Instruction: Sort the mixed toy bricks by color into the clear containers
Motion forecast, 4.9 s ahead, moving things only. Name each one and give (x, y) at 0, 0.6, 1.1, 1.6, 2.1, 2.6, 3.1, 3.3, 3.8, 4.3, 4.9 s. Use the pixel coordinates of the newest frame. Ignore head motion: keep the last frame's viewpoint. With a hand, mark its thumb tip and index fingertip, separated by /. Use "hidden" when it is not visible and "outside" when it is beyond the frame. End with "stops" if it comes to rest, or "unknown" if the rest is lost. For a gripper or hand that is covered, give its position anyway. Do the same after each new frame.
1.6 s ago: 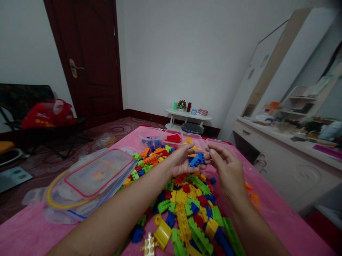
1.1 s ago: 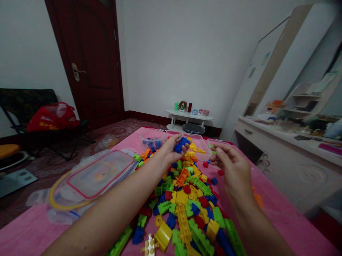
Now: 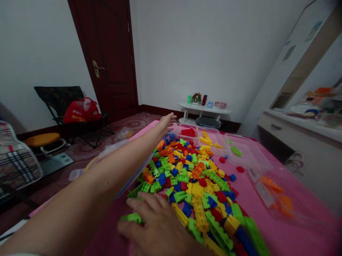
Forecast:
handful of green bricks: (133, 218) (179, 192) (224, 171) (221, 173) (224, 159) (230, 162) (237, 147) stops
large handful of green bricks: hidden hidden hidden hidden hidden hidden hidden hidden hidden (206, 164) (216, 155)
left hand: (175, 113)/(178, 117) (205, 139)/(208, 140) (194, 157)/(197, 156) (196, 166)/(202, 164) (213, 151)/(213, 139) (214, 161)/(218, 145) (203, 153)/(208, 149) (199, 158)/(202, 155) (190, 168)/(192, 166) (184, 187)/(189, 174) (180, 175)/(183, 175)
right hand: (125, 247)/(119, 232) (178, 196)/(167, 189) (230, 175)/(219, 168) (222, 180)/(218, 174) (223, 152)/(220, 150) (227, 151)/(229, 151) (249, 130)/(251, 130) (246, 185)/(240, 179) (257, 220)/(242, 205) (207, 168)/(202, 159) (214, 159)/(213, 155)

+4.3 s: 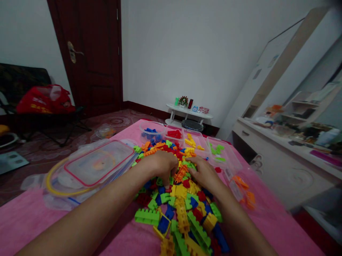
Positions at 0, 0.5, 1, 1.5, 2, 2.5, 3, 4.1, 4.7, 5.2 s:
large handful of green bricks: (190, 166) (199, 157) (208, 171) (199, 174) (202, 174) (203, 172) hidden (217, 166) (220, 165) (217, 167)
left hand: (168, 190)/(173, 177) (165, 177)/(168, 177) (174, 155)/(173, 157) (189, 159)/(187, 160) (191, 162)/(192, 160) (191, 160)/(197, 159) (191, 154)/(198, 151) (183, 161)/(185, 163) (151, 181)/(156, 176) (192, 154)/(192, 150)
right hand: (190, 169)/(186, 161) (197, 161)/(197, 158) (204, 156)/(202, 156) (197, 154)/(190, 158) (198, 155)/(192, 157) (200, 156)/(195, 156) unknown

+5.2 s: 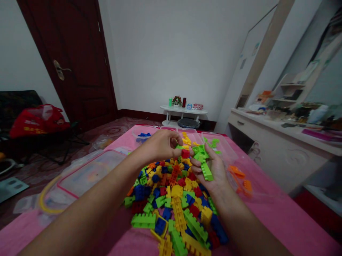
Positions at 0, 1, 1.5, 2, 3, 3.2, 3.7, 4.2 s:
large handful of green bricks: (203, 161) (193, 173) (202, 158) (209, 146) stops
handful of yellow bricks: hidden hidden hidden hidden (186, 157) (196, 155) (191, 166) (191, 163)
left hand: (179, 152)/(180, 148) (185, 160)/(187, 162) (181, 163)/(185, 159) (181, 166)/(185, 165) (176, 159)/(179, 158) (177, 161)/(181, 160) (179, 164)/(183, 164) (179, 165)/(182, 164)
right hand: (204, 144)/(198, 149) (188, 155)/(189, 154) unknown

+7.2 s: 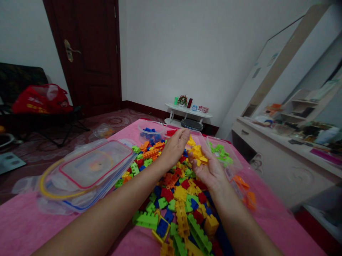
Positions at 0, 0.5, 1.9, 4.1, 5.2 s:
handful of yellow bricks: (198, 154) (193, 142) stops
handful of blue bricks: hidden hidden (170, 149) (151, 130) (151, 130)
left hand: (189, 131)/(192, 131) (173, 134)/(175, 135) (179, 139)/(179, 148) unknown
right hand: (200, 149)/(196, 148) (203, 125)/(200, 128) (193, 160)/(191, 152) (201, 143)/(199, 143) (164, 187)/(159, 186)

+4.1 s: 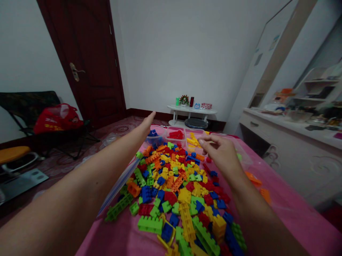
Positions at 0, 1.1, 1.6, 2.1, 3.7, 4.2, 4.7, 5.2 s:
few small blue bricks: hidden (165, 189) (180, 157) (176, 154) (151, 135) (151, 135) (151, 135) hidden
right hand: (198, 143)/(196, 143) (166, 191)/(161, 190) (184, 154)/(181, 148) unknown

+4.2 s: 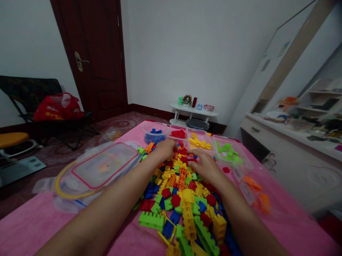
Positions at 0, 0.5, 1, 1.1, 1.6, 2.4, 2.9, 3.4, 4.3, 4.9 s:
handful of red bricks: hidden hidden (174, 148) (174, 145) (176, 144) (181, 156) (174, 133) (182, 134) stops
small red bricks: hidden hidden hidden hidden hidden hidden hidden (191, 157) (193, 155) (188, 148)
left hand: (174, 156)/(177, 153) (173, 154)/(174, 153) (170, 155)/(177, 153) (176, 155)/(181, 150) (176, 139)/(181, 138) (186, 138)/(191, 154) (173, 124)/(177, 125) (190, 129)/(189, 127) (188, 160)/(192, 157) (186, 140)/(189, 141)
right hand: (190, 162)/(187, 153) (182, 160)/(177, 148) (194, 171)/(186, 167) (198, 172)/(192, 170) (191, 166)/(186, 156) (186, 154)/(187, 140) (220, 136)/(222, 130) (212, 151)/(210, 149) (196, 164)/(193, 163) (206, 145)/(199, 148)

